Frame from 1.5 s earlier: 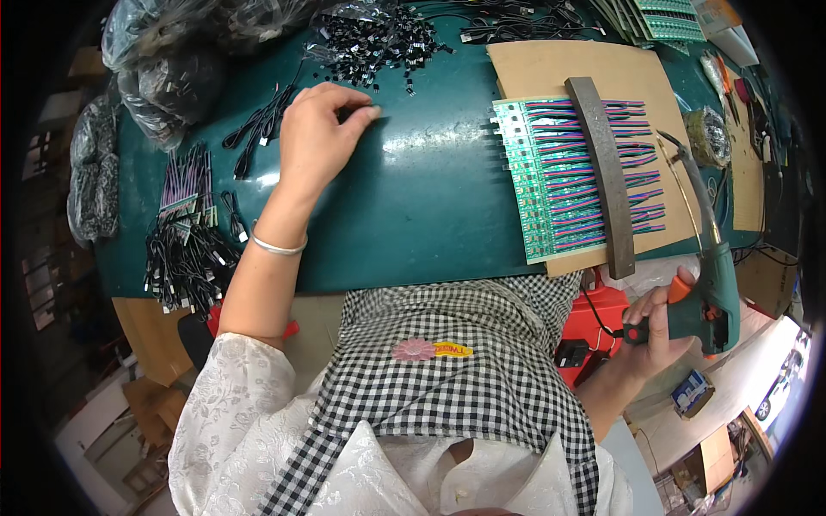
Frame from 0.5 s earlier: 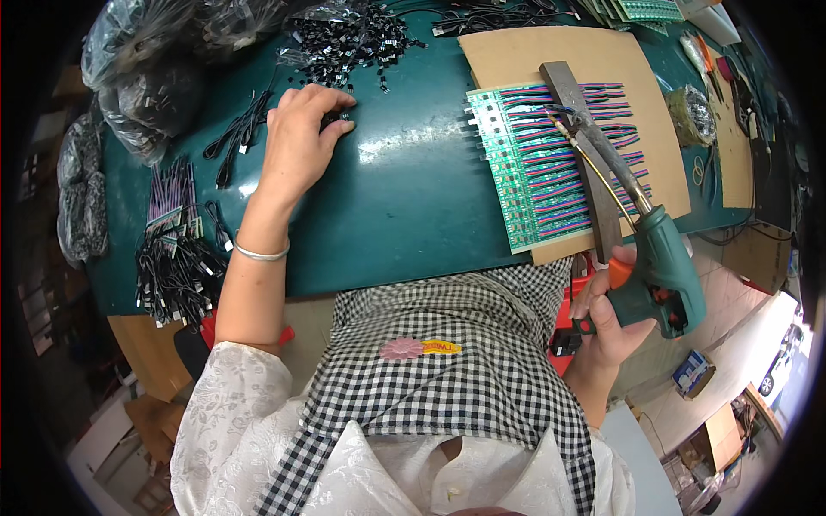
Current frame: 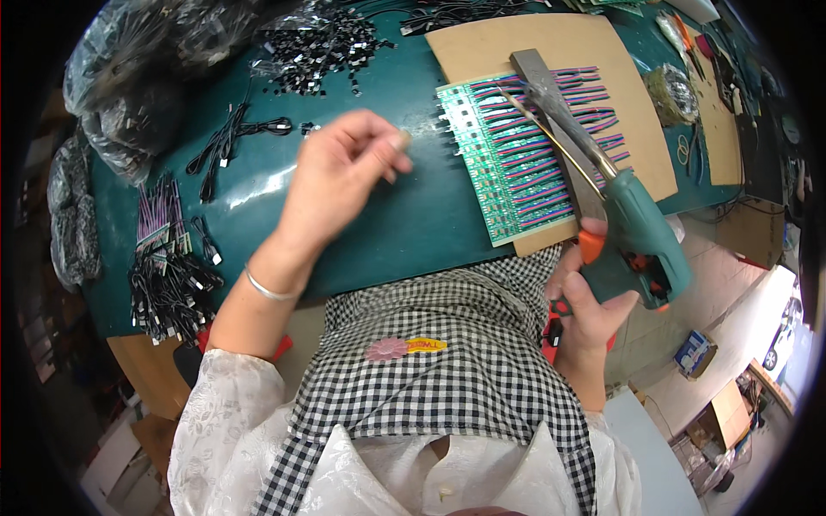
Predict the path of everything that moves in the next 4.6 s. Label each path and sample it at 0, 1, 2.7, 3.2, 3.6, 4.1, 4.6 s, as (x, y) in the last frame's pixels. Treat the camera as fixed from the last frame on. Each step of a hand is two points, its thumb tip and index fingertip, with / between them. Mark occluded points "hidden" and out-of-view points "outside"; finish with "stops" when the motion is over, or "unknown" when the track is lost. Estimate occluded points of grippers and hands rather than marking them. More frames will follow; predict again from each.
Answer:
green soldering gun: (627, 197) (569, 165) (592, 244) (593, 246) (593, 252) (613, 251) (617, 247)
small black component: (366, 151) (499, 250) (464, 164) stops
left hand: (403, 137)/(406, 146) (497, 256)/(496, 258) (461, 159)/(459, 172) stops
right hand: (570, 271)/(596, 217) (507, 252)/(537, 196) (556, 309)/(572, 268) (554, 308)/(574, 276) (553, 314)/(569, 275) (571, 320)/(583, 268) (575, 314)/(589, 264)

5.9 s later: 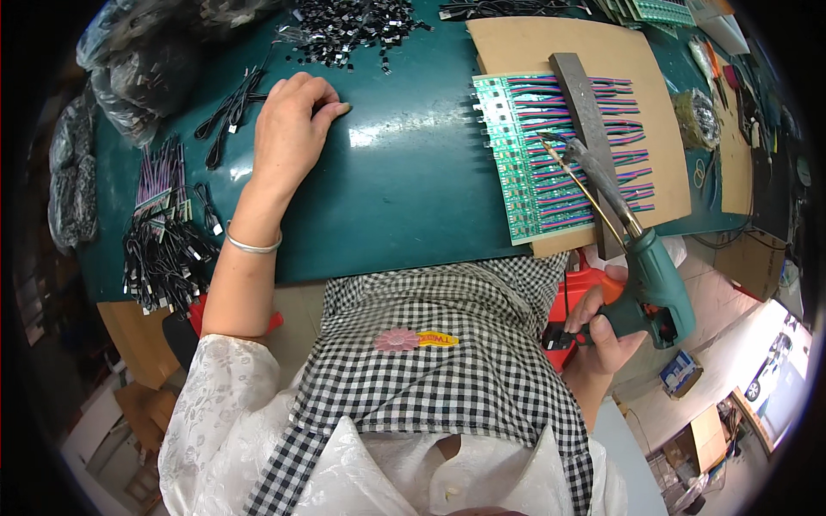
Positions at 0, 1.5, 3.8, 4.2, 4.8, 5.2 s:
green soldering gun: (647, 255) (575, 184) (603, 276) (630, 278) (644, 275) (647, 268)
small black component: hidden (516, 267) hidden hidden (500, 172) hidden
left hand: (343, 106)/(331, 100) (500, 269)/(501, 265) unknown
right hand: (598, 316)/(615, 260) (528, 267)/(551, 239) (561, 333)/(580, 295) (588, 338)/(600, 283) (594, 338)/(612, 278) (598, 330)/(616, 270)

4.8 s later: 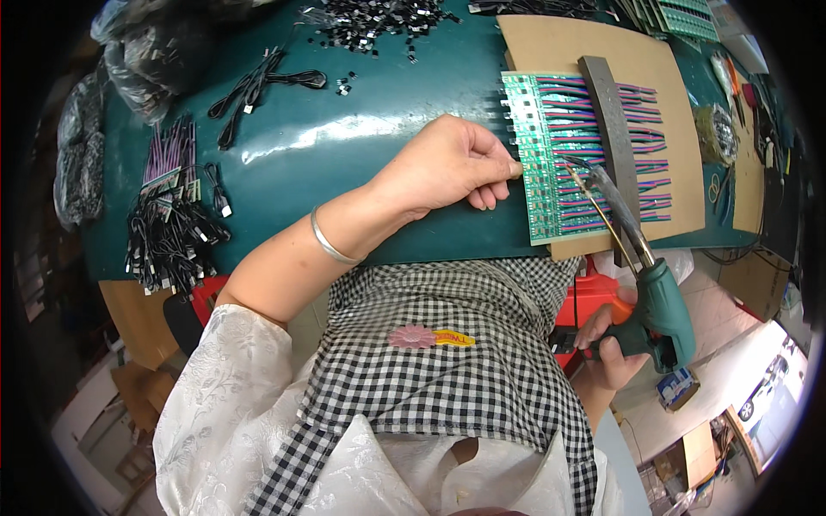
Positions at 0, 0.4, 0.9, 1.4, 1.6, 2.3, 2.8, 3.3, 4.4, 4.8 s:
green soldering gun: (657, 284) (661, 277) (651, 257) (636, 187) (636, 189) (637, 230) (632, 290) (618, 288) (645, 298) (654, 294)
small black component: hidden hidden hidden (551, 276) (556, 285) (517, 187) (517, 179) (517, 179) (517, 177) (523, 181)
left hand: (516, 166)/(511, 177) (352, 85)/(343, 78) (447, 132)/(453, 124) (544, 274)/(565, 265) (547, 285)/(566, 276) (512, 181)/(510, 192) (516, 173)/(511, 184) (516, 173)/(511, 184) (515, 173)/(511, 183) (524, 178)/(518, 188)
right hand: (605, 344)/(625, 285) (609, 336)/(630, 277) (591, 319)/(613, 261) (558, 271)/(598, 216) (562, 272)/(601, 213) (571, 292)/(615, 246) (582, 346)/(610, 293) (574, 341)/(596, 300) (595, 350)/(612, 301) (603, 350)/(623, 295)

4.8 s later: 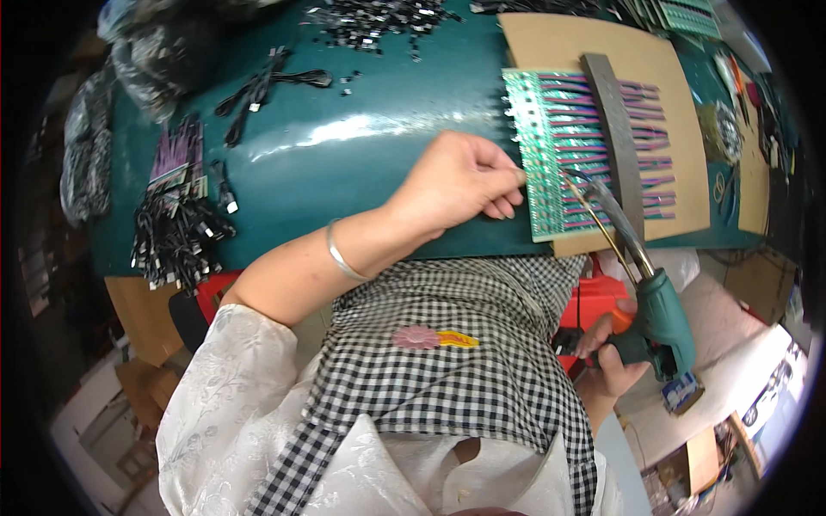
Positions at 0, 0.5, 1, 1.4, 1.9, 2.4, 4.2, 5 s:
green soldering gun: (657, 292) (665, 286) (658, 274) (623, 220) (618, 207) (663, 257) (640, 300) (621, 298)
small black component: hidden hidden hidden (547, 293) (542, 283) (518, 188) stops
left hand: (524, 175)/(519, 185) (395, 107)/(392, 102) (402, 117)/(398, 124) (540, 293)/(535, 283) (533, 285)/(530, 274) (518, 183)/(510, 196) stops
right hand: (605, 349)/(626, 293) (611, 344)/(635, 288) (596, 331)/(624, 277) (555, 292)/(579, 263) (554, 272)/(561, 268) (593, 304)/(630, 262) (597, 354)/(612, 309) (580, 351)/(604, 314)

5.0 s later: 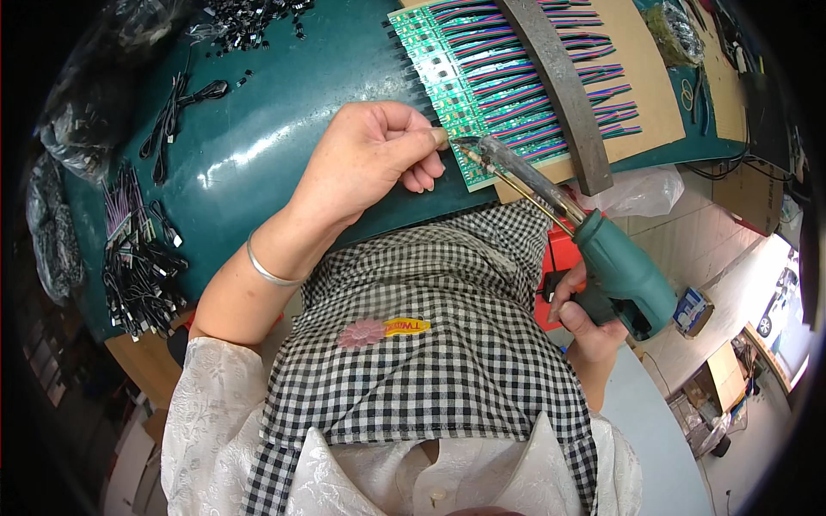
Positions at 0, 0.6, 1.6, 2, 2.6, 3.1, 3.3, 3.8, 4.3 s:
green soldering gun: (600, 239) (650, 228) (738, 182) (698, 191) (674, 201) (601, 152) (598, 149) (581, 149) (647, 233)
bundled black USB cable: (204, 92) (204, 92) (214, 97) (212, 101) (208, 107) stops
small black component: hidden hidden hidden hidden hidden (514, 278) (509, 268) (480, 229) (451, 152)
left hand: (444, 131)/(441, 148) (448, 127)/(445, 144) (230, 87)/(224, 75) (237, 111)/(234, 101) (265, 82)/(258, 70) (491, 294)/(505, 285) (498, 286)/(507, 269) (463, 228)/(465, 220) (450, 149)/(442, 162)
right hand: (563, 308)/(584, 260) (607, 304)/(616, 239) (682, 209)/(698, 176) (626, 254)/(655, 190) (601, 273)/(628, 200) (522, 272)/(554, 175) (512, 260)/(551, 172) (498, 238)/(529, 174) (591, 299)/(609, 232)

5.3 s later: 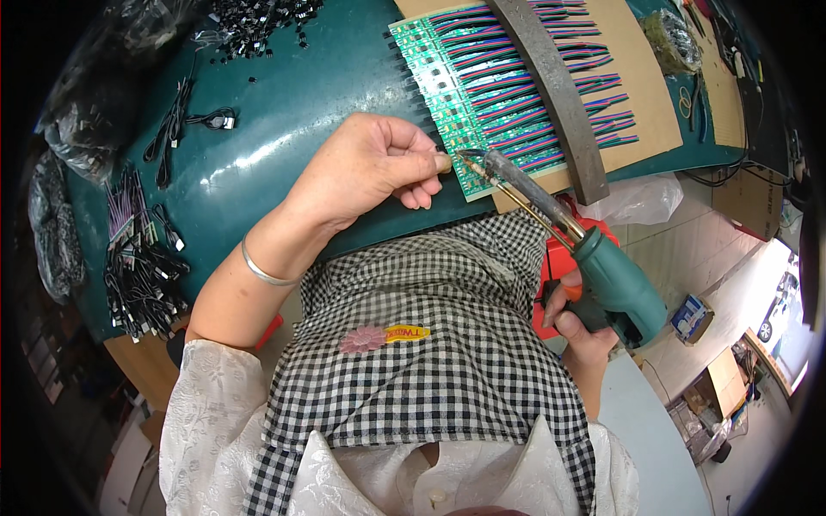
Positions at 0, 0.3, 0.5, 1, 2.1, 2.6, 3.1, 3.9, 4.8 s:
green soldering gun: (599, 255) (596, 253) (595, 256) (596, 263) (625, 257) (676, 285) (649, 231) (571, 177) (585, 158)
small black component: hidden hidden hidden hidden hidden hidden hidden (493, 279) (468, 233)
left hand: (450, 158)/(440, 170) (451, 159)/(441, 171) (450, 158)/(440, 170) (450, 157)/(441, 169) (451, 157)/(442, 169) (454, 157)/(448, 169) (256, 78)/(252, 69) (482, 276)/(471, 256) (459, 228)/(460, 227)
right hand: (556, 323)/(571, 272) (557, 316)/(573, 270) (554, 316)/(566, 283) (554, 317)/(565, 290) (577, 325)/(589, 273) (604, 327)/(641, 270) (581, 302)/(614, 237) (498, 286)/(531, 213) (507, 245)/(543, 186)

